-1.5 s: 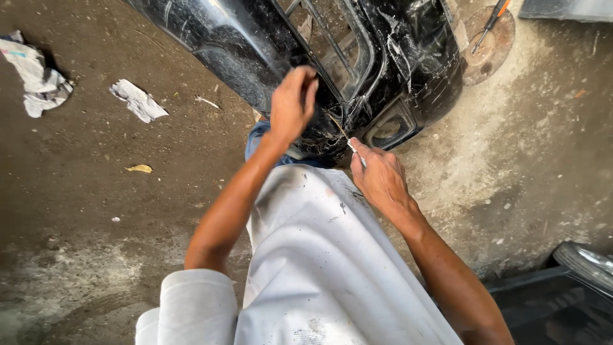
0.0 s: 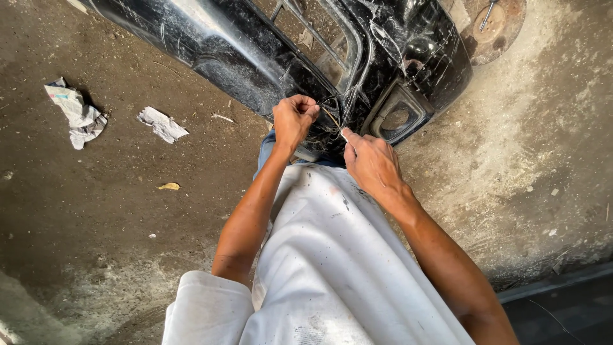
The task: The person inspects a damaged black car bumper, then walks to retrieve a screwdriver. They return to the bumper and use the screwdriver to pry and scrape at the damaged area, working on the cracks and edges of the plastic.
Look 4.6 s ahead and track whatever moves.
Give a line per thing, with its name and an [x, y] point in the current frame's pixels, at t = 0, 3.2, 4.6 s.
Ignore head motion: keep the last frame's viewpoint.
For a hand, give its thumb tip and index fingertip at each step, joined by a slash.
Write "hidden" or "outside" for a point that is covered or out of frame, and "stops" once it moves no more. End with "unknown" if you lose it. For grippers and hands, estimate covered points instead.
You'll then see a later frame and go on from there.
screwdriver with clear silvery handle: [342, 133] [339, 110] [342, 88]
right hand: [349, 146]/[346, 130] [350, 119]/[350, 112] [353, 88]/[344, 84]

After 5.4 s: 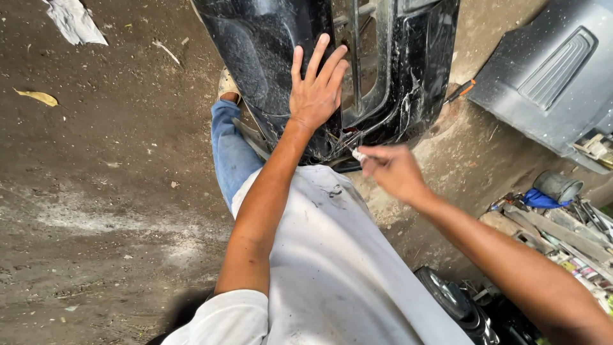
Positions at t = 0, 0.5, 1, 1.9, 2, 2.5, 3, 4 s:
screwdriver with clear silvery handle: [357, 154] [356, 153] [353, 156] [344, 165] [344, 167] [351, 163] [352, 171] [356, 178]
right hand: [368, 165]/[361, 151] [371, 167]/[358, 149] [362, 170]/[353, 153] [354, 191]/[345, 161] [353, 191]/[346, 161] [362, 178]/[361, 170] [360, 196]/[363, 181] [358, 208]/[365, 192]

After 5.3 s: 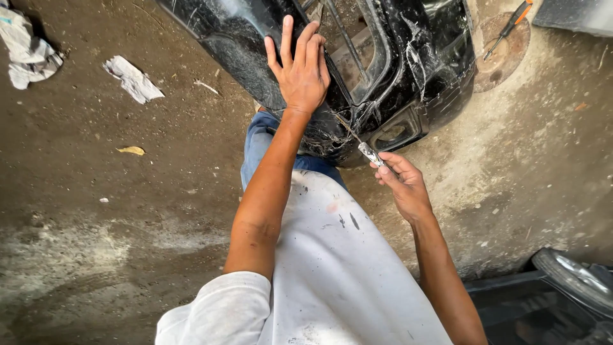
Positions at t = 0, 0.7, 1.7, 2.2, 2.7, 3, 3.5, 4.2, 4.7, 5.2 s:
screwdriver with clear silvery handle: [364, 149] [367, 148] [366, 149] [365, 144] [360, 138] [356, 136] [352, 132] [345, 128] [372, 147] [403, 168]
left hand: [320, 45]/[319, 40] [320, 47]/[321, 41] [321, 47]/[322, 41] [321, 48]/[321, 40] [321, 49]/[321, 39] [321, 49]/[322, 38] [323, 52]/[322, 39] [320, 49]/[321, 34] [324, 52]/[324, 38] [327, 58]/[328, 42]
right hand: [382, 169]/[378, 155] [380, 169]/[381, 155] [382, 172]/[385, 158] [379, 170]/[381, 154] [372, 152]/[372, 136] [363, 147]/[365, 136] [373, 152]/[363, 129] [348, 130]/[353, 120] [338, 115]/[349, 119] [393, 160]/[393, 171]

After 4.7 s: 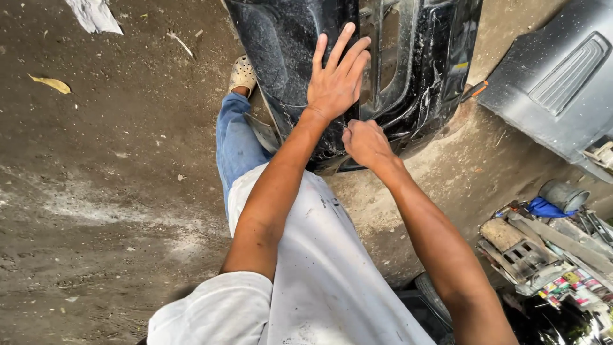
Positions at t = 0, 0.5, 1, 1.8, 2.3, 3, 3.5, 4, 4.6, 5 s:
screwdriver with clear silvery handle: [375, 168] [401, 196] [431, 236] [453, 308] [463, 305] [385, 213] [429, 200] [405, 150] [382, 179] [376, 177]
left hand: [359, 67]/[365, 55] [359, 73]/[367, 60] [408, 147]/[417, 153] [522, 314]/[517, 320] [532, 330]/[527, 322] [362, 151]/[366, 161] [349, 129]/[356, 141] [294, 124]/[301, 126] [351, 143]/[358, 140] [348, 132]/[353, 133]
right hand: [346, 129]/[354, 135] [395, 187]/[389, 195] [437, 243]/[428, 221] [447, 323]/[454, 301] [449, 314]/[471, 307] [386, 227]/[395, 211] [438, 213]/[435, 205] [414, 149]/[409, 137] [395, 188]/[392, 178] [382, 195]/[390, 185]

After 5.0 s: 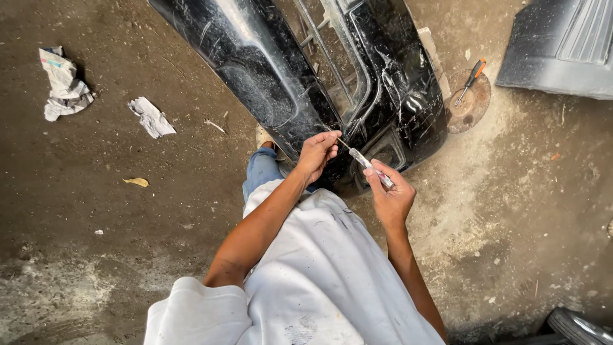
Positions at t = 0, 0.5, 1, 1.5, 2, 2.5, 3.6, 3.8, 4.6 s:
screwdriver with clear silvery handle: [358, 157] [357, 152] [356, 149] [353, 152] [354, 152] [354, 152] [347, 132] [343, 130] [350, 136]
left hand: [334, 135]/[341, 135] [334, 132]/[341, 132] [337, 131]/[342, 134] [338, 133]/[342, 139] [336, 132]/[340, 138] [335, 131]/[340, 135] [320, 78]/[315, 71] stops
right hand: [369, 172]/[375, 161] [370, 165]/[375, 155] [369, 161]/[373, 154] [368, 162]/[370, 158] [369, 163]/[370, 158] [369, 164]/[369, 159] [353, 136]/[351, 132] [350, 133]/[349, 126] [358, 137]/[354, 135]

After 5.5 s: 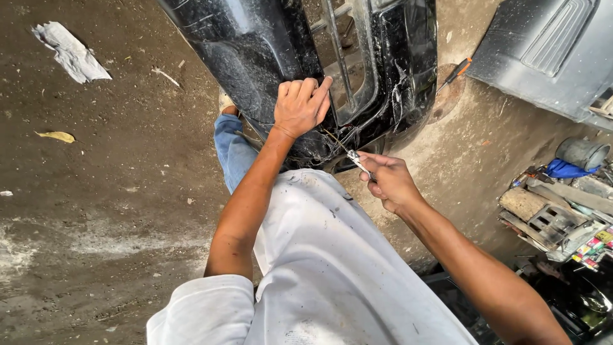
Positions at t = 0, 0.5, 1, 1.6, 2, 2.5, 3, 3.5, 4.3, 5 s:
screwdriver with clear silvery handle: [352, 156] [350, 152] [356, 152] [353, 152] [348, 159] [351, 157] [348, 157] [342, 156] [347, 170] [345, 162]
right hand: [363, 160]/[356, 155] [366, 170]/[357, 151] [366, 158]/[360, 151] [373, 173]/[357, 146] [357, 169]/[356, 157] [364, 163]/[356, 156] [355, 162]/[352, 152] [349, 169]/[345, 176] [352, 188]/[352, 167] [351, 165]/[349, 154]

